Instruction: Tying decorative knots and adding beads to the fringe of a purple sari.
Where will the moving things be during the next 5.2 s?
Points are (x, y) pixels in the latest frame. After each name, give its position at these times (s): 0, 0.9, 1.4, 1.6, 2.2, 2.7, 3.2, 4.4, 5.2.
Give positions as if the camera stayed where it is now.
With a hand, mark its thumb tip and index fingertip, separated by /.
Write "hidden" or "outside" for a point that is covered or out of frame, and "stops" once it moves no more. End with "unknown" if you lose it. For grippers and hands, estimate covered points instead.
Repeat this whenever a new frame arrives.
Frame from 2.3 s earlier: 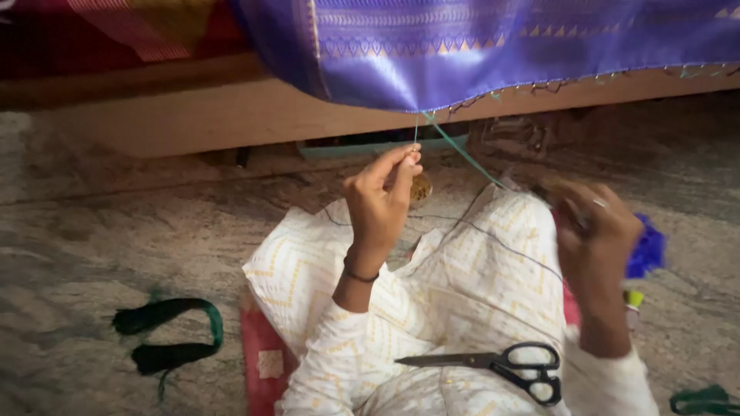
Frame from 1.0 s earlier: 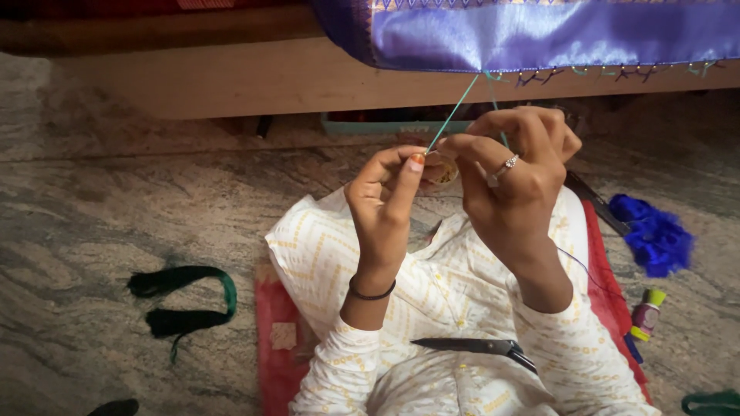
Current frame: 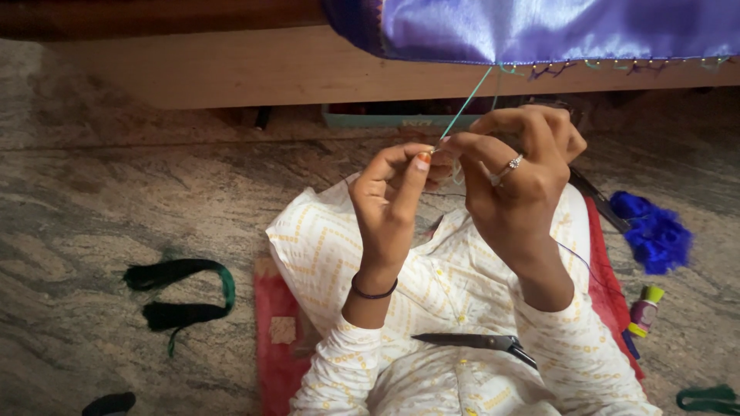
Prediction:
teal thread: (466, 104) (398, 133) (411, 151) (431, 169) (429, 149) (427, 167) (442, 248) (447, 265) (449, 287)
purple silk sari: (538, 28) (538, 28) (538, 28) (538, 28) (538, 28) (538, 28) (538, 28) (538, 28) outside
sewing needle: (435, 149) (304, 115) (352, 145) (365, 155) (385, 175) hidden hidden hidden hidden
left hand: (422, 159)/(430, 150) (299, 119)/(301, 113) (339, 145)/(344, 139) (352, 153)/(355, 147) (372, 170)/(377, 167) (423, 149)/(430, 147) (460, 96)/(467, 97) (478, 102)/(487, 103) (510, 90)/(503, 108)
right hand: (455, 147)/(451, 140) (694, 306)/(695, 299) (424, 185)/(421, 165) (394, 263)/(381, 255) (434, 196)/(437, 181) (386, 361)/(383, 355) (464, 201)/(454, 194) (513, 99)/(517, 91) (525, 118)/(519, 108)

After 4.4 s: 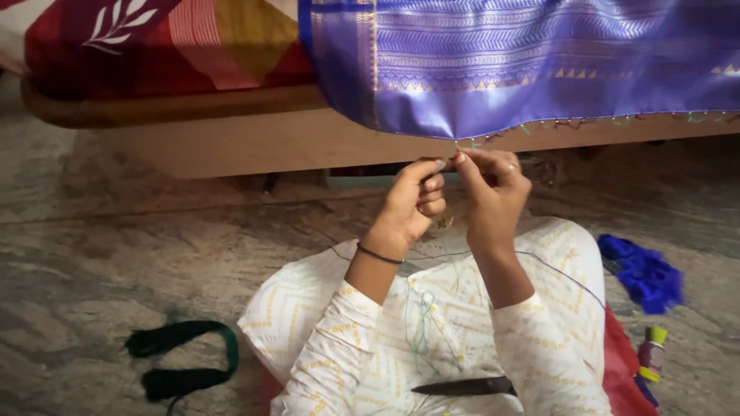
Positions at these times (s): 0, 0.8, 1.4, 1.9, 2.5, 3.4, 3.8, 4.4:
teal thread: (422, 306) (419, 325) (413, 309) (403, 300) (395, 319) (394, 322) (395, 316) (392, 316)
purple silk sari: (526, 67) (518, 74) (498, 69) (465, 82) stops
left hand: (437, 161)/(444, 162) (450, 153)/(450, 166) (452, 158)/(457, 156) (419, 172)/(419, 164) (415, 169)/(420, 165) (436, 164)/(440, 151) (429, 155)/(430, 153) (395, 176)/(394, 173)
right hand: (461, 159)/(464, 152) (471, 173)/(463, 166) (467, 136)/(479, 118) (445, 175)/(447, 170) (448, 171)/(442, 170) (459, 155)/(458, 149) (448, 164)/(456, 164) (435, 170)/(434, 174)

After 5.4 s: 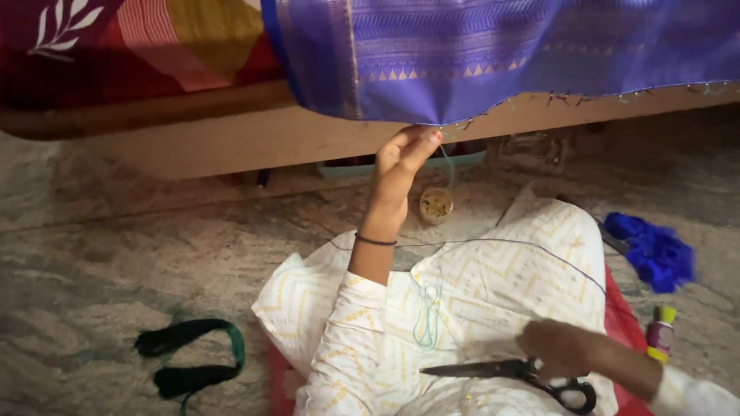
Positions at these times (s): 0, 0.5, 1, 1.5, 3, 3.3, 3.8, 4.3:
black-handled scissors: (506, 369) (517, 363) (569, 223) (554, 182) (501, 354) stops
teal thread: (431, 295) (427, 290) (426, 295) (427, 300) (438, 301) (398, 281) (411, 288) (419, 269)
purple silk sari: (503, 52) (505, 45) (518, 47) (481, 70) stops
left hand: (433, 137)/(432, 128) (428, 133)/(429, 135) (427, 130)/(431, 128) (422, 148)/(426, 148) (387, 183)/(390, 184) (153, 247)/(154, 242) (104, 250)/(100, 250) (289, 208)/(282, 210)
right hand: (544, 379)/(534, 356) (560, 386)/(544, 367) (571, 275)/(593, 259) (561, 236)/(594, 214) (467, 292)/(464, 296) (602, 291)/(593, 290) unknown

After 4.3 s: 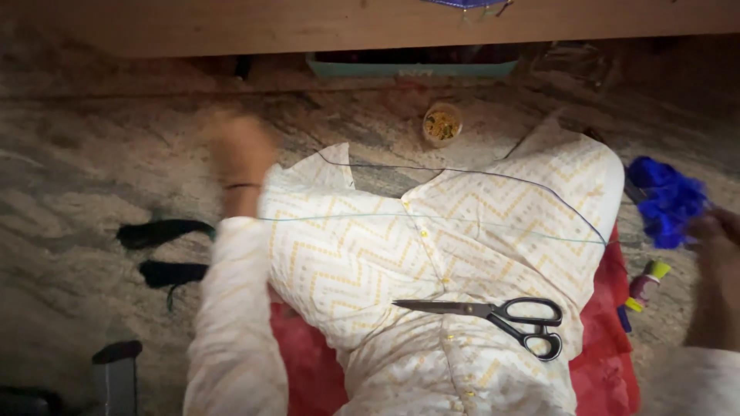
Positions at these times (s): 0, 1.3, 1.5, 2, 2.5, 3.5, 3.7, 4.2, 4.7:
teal thread: (405, 216) (308, 214) (302, 213) (305, 212) (305, 219) (303, 222) (304, 222) (287, 229) (282, 225)
purple silk sari: (468, 3) (468, 3) (468, 3) (468, 3) (468, 3) (468, 3) (468, 3) outside outside
sewing needle: hidden (449, 129) (431, 127) (421, 139) (426, 141) (430, 139) (431, 141) (430, 100) (430, 59)
left hand: (265, 136)/(257, 137) (418, 112)/(432, 106) (406, 125)/(423, 115) (407, 134)/(426, 127) (412, 134)/(429, 127) (413, 133)/(435, 126) (413, 134)/(433, 125) (413, 39)/(420, 39) (414, 39)/(431, 44)
right hand: (684, 219)/(694, 210) (460, 130)/(460, 120) (435, 140)/(440, 135) (430, 153)/(436, 155) (430, 153)/(433, 151) (439, 153)/(444, 155) (439, 154)/(442, 154) (440, 78)/(444, 69) (439, 66)/(445, 61)

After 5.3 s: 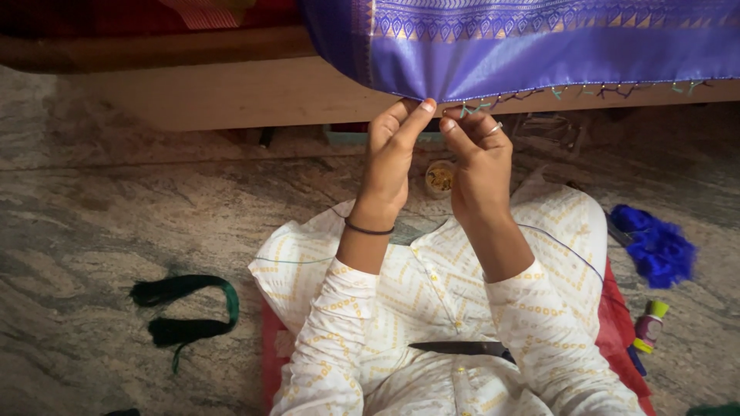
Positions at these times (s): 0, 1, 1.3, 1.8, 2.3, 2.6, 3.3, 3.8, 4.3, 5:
teal thread: (312, 262) (313, 258) (312, 259) (312, 260) (313, 260) (314, 259) (442, 114) (510, 137) (472, 116) (448, 203)
purple silk sari: (520, 44) (527, 30) (524, 33) (517, 37) (510, 44) (514, 45) (527, 47) stops
left hand: (429, 102)/(444, 101) (433, 99)/(439, 102) (435, 101)/(440, 106) (434, 102)/(440, 109) (434, 104)/(441, 109) (434, 102)/(441, 100) (427, 145)/(441, 137) (436, 149)/(448, 145) (426, 148)/(438, 146) (442, 97)/(456, 93)
right hand: (448, 123)/(453, 118) (447, 125)/(451, 119) (448, 123)/(452, 117) (448, 125)/(451, 118) (447, 125)/(451, 120) (455, 116)/(464, 111) (398, 312)/(400, 310) (636, 315)/(640, 317) (498, 143)/(502, 129) (440, 323)/(441, 323)

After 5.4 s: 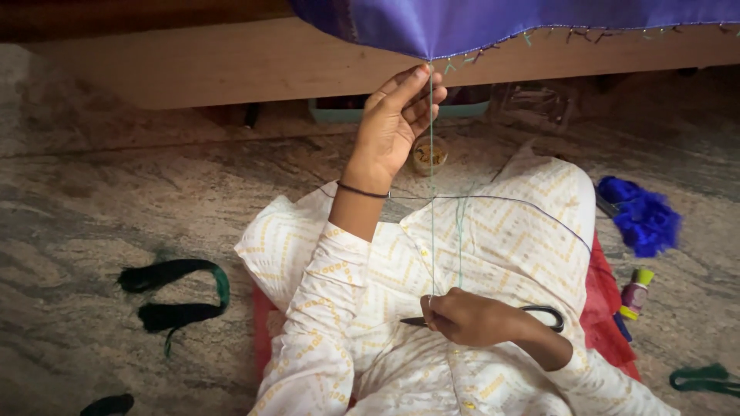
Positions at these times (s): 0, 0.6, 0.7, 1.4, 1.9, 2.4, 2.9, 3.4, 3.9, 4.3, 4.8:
teal thread: (432, 185) (425, 80) (431, 80) (426, 83) (426, 94) (429, 94) (423, 93) (422, 89) (425, 91) (421, 79) hidden
left hand: (419, 74)/(426, 71) (415, 99)/(416, 95) (423, 111)/(422, 108) (410, 133)/(407, 131) (415, 137)/(413, 133) (419, 139)/(416, 136) (416, 140)/(415, 135) (405, 139)/(408, 131) (408, 133)/(408, 131) (405, 125)/(403, 123) (407, 109)/(397, 119)
right hand: (434, 321)/(435, 323) (489, 175)/(478, 169) (492, 136)/(477, 130) (453, 104)/(447, 103) (452, 106)/(443, 105) (451, 109)/(446, 110) (433, 132)/(434, 122) (420, 136)/(422, 125) (428, 139)/(428, 128) (430, 142)/(425, 127) (448, 130)/(434, 127)

